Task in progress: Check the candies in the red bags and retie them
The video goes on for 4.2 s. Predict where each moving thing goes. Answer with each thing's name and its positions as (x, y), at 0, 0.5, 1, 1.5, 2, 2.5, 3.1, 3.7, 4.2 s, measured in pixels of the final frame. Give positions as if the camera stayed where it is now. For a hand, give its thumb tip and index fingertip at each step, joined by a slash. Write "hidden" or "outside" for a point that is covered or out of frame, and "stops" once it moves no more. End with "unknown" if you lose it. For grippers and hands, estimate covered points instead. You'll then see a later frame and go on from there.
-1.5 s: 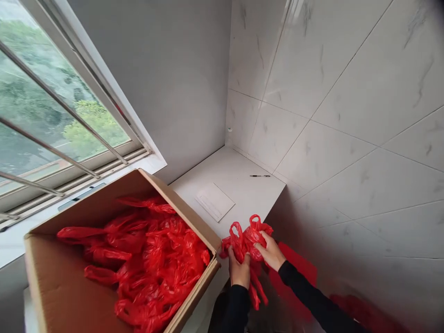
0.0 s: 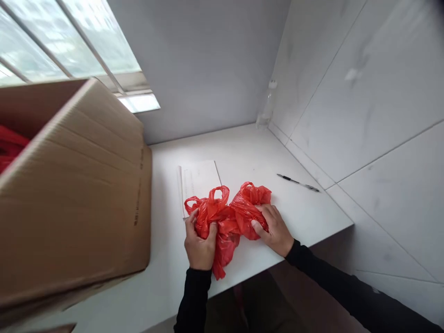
red plastic candy bag: (203, 217) (201, 221) (200, 236) (196, 247) (202, 263) (218, 281) (222, 287) (228, 309) (209, 298)
small knotted red bag: (223, 222) (226, 231) (229, 242) (229, 242) (234, 217) stops
larger knotted red bag: (250, 207) (253, 202) (259, 203) (264, 212) (275, 206) stops
large open cardboard box: (73, 190) (73, 190) (73, 190) (73, 190) (73, 190) (73, 190) (73, 190) (73, 190) outside
left hand: (212, 221)/(197, 209) (198, 232)/(180, 219) (194, 254)/(180, 241) (208, 258)/(188, 244) (184, 283)/(185, 263) (201, 283)/(179, 258) (187, 320)/(173, 293) outside/(147, 307) (156, 238)/(144, 219)
right hand: (253, 220)/(252, 208) (260, 220)/(261, 205) (267, 217)/(265, 203) (277, 246)/(271, 228) (242, 236)/(228, 224) (233, 241)/(227, 237) (251, 233)/(252, 233) (259, 254)/(258, 231) (231, 282)/(214, 271)

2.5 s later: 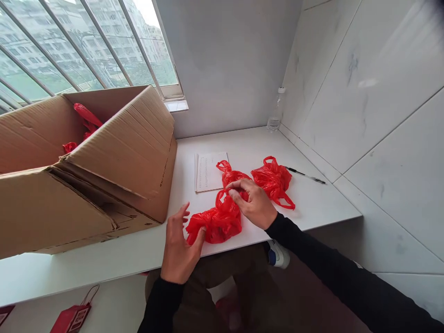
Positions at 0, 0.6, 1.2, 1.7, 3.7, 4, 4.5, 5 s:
red plastic candy bag: (216, 224) (219, 225) (222, 238) (209, 240) (217, 226) (221, 233) (215, 230) (217, 235)
large open cardboard box: (89, 170) (89, 170) (89, 170) (40, 182) hidden (22, 182) stops
left hand: (203, 227)/(190, 204) (190, 244)/(182, 228) (171, 237)/(166, 215) (174, 195)/(168, 181) unknown
right hand: (231, 192)/(227, 191) (246, 184)/(247, 187) (250, 200)/(252, 185) (228, 235)/(215, 221) (233, 222)/(223, 209) (230, 220)/(224, 212) (226, 214)/(224, 206) (231, 206)/(231, 205)

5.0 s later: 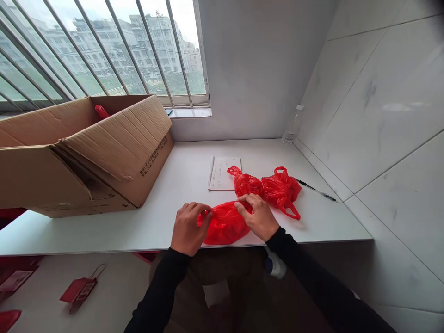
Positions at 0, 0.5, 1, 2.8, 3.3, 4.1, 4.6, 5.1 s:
red plastic candy bag: (225, 224) (223, 216) (219, 219) (219, 241) (212, 232) (207, 230) (203, 228) (209, 232)
left hand: (208, 212)/(208, 209) (200, 201)/(199, 201) (206, 203)/(199, 209) (203, 248)/(196, 259) (190, 240)/(187, 225) (190, 211)/(188, 198) (182, 212)/(186, 202) (189, 212)/(191, 200)
right hand: (240, 201)/(240, 201) (251, 193)/(254, 191) (232, 210)/(224, 203) (236, 233)/(237, 231) (235, 227)/(226, 222) (228, 222)/(223, 213) (214, 214)/(212, 211) (225, 232)/(220, 220)

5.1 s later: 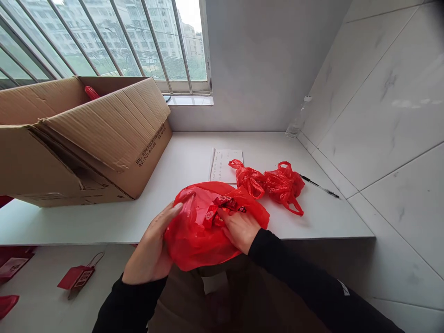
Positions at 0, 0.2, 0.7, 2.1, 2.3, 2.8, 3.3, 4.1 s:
red plastic candy bag: (210, 227) (211, 228) (211, 231) (220, 228) (218, 225) (217, 229) (219, 228) (215, 229)
left hand: (190, 206)/(191, 193) (195, 223)/(194, 201) (189, 229)/(189, 209) (208, 231)/(201, 214) (204, 234)/(194, 206) (203, 223)/(190, 197) (203, 222)/(191, 197) (199, 223)/(185, 197)
right hand: (225, 227)/(220, 214) (228, 224)/(219, 213) (221, 232)/(214, 222) (252, 218)/(247, 215) (250, 216)/(242, 207) (244, 222)/(240, 220) (249, 219)/(247, 221) (229, 231)/(223, 230)

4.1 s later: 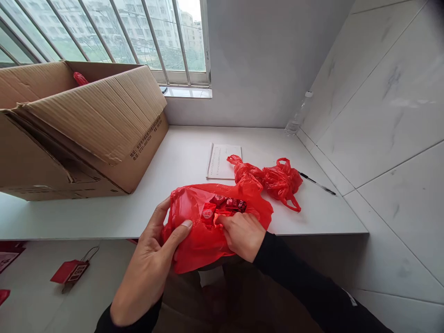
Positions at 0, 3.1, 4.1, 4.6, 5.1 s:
red plastic candy bag: (212, 226) (220, 224) (206, 213) (191, 218) (217, 258)
right hand: (226, 227)/(219, 226) outside/(218, 320) (276, 186)/(286, 191) (266, 176)/(264, 181) (205, 224)/(204, 220)

